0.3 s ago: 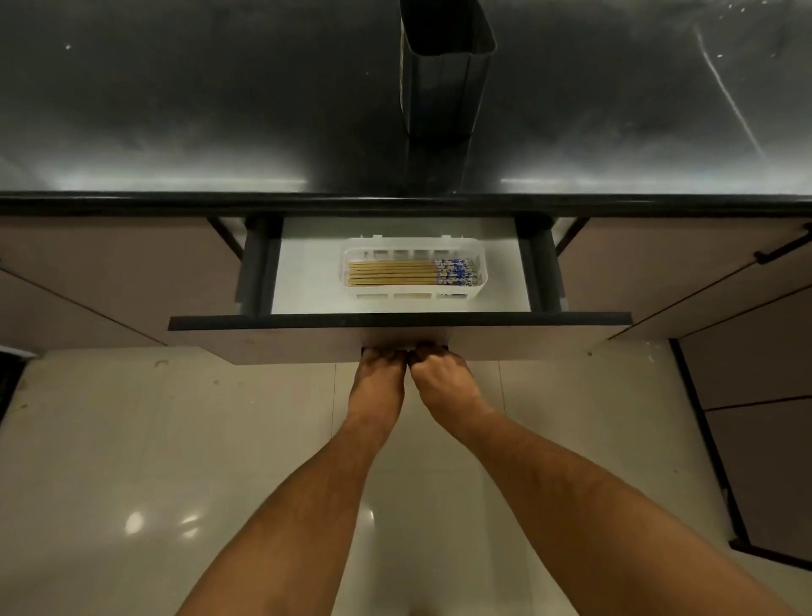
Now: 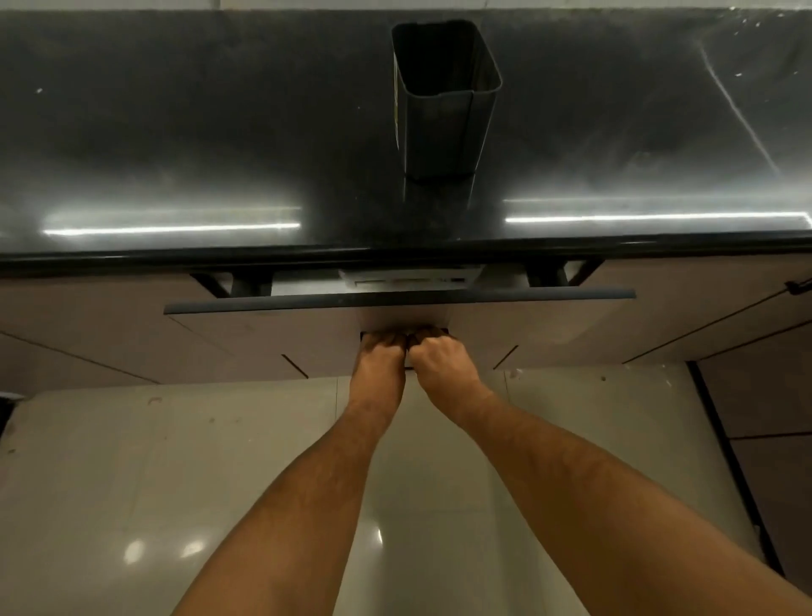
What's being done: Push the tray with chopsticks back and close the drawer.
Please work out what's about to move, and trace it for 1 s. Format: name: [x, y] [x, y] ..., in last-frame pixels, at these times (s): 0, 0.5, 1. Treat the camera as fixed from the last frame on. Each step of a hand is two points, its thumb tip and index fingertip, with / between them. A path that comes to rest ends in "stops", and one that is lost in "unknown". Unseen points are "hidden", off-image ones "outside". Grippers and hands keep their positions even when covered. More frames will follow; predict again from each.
mauve kitchen drawer with black handle: [401, 320] [401, 290] [397, 293]
left hand: [395, 365]/[405, 350] [393, 309]/[400, 294] [393, 302]/[397, 290]
right hand: [417, 361]/[412, 361] [417, 308]/[410, 297] [419, 305]/[410, 293]

